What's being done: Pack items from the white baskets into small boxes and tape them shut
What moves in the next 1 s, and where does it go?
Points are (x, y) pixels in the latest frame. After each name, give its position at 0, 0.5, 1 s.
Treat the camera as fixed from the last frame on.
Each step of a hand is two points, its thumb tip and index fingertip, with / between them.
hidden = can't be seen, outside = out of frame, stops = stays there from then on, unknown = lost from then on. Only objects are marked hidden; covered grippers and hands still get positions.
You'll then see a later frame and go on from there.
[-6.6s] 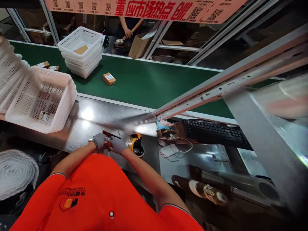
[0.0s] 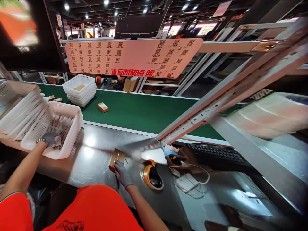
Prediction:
white shipping label: (57, 141) (63, 129) (109, 155)
left hand: (55, 142)/(57, 138) (60, 132)/(61, 132) (102, 152)/(102, 150)
right hand: (116, 172)/(112, 165) (117, 161)/(115, 161) (116, 158)/(117, 164)

